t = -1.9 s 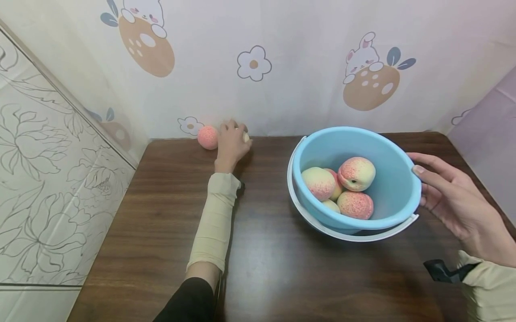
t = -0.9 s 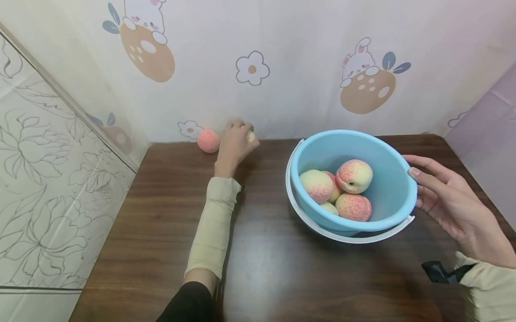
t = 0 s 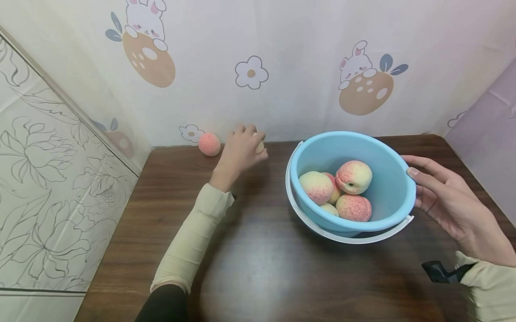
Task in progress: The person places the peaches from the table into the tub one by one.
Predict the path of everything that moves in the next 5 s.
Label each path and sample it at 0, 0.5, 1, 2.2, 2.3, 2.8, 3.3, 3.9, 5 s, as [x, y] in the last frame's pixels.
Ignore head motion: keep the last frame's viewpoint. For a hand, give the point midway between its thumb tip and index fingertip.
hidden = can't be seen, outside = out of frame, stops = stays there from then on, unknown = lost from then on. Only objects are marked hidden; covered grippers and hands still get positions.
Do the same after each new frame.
yellow and pink peach: [254, 145] [256, 143] [265, 140] [308, 146] [313, 149] [332, 163] [346, 194] [354, 205] [357, 206]
left hand: [270, 144] [273, 143] [282, 139] [327, 149] [330, 152] [352, 171] [370, 201] [378, 217] [381, 211]

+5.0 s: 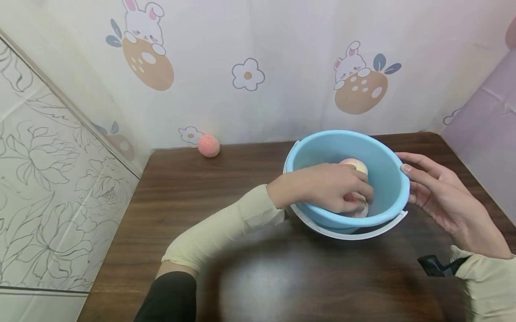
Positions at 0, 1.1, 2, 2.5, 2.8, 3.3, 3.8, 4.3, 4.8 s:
left hand: [376, 207] [348, 165] [309, 137] [284, 127] [271, 123] [250, 119] [233, 120] [226, 126] [226, 134]

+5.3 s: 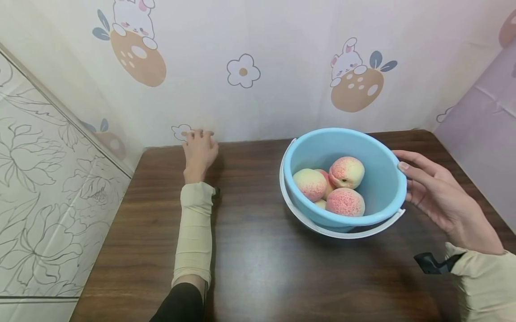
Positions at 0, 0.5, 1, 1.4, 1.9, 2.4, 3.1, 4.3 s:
pink peach: hidden [206, 142] [206, 143] [206, 143] [212, 145] [223, 150] [231, 153] [242, 149]
left hand: [220, 137] [220, 143] [223, 144] [222, 144] [226, 147] [236, 151] [245, 154] [256, 149]

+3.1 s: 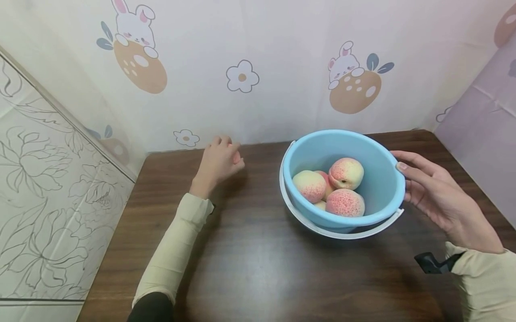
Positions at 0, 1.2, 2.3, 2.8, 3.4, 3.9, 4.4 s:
pink peach: [231, 157] [242, 152] [261, 150] [272, 150] [297, 152] [317, 156] [330, 164]
left hand: [245, 157] [255, 152] [277, 149] [290, 149] [313, 151] [335, 157] [349, 164]

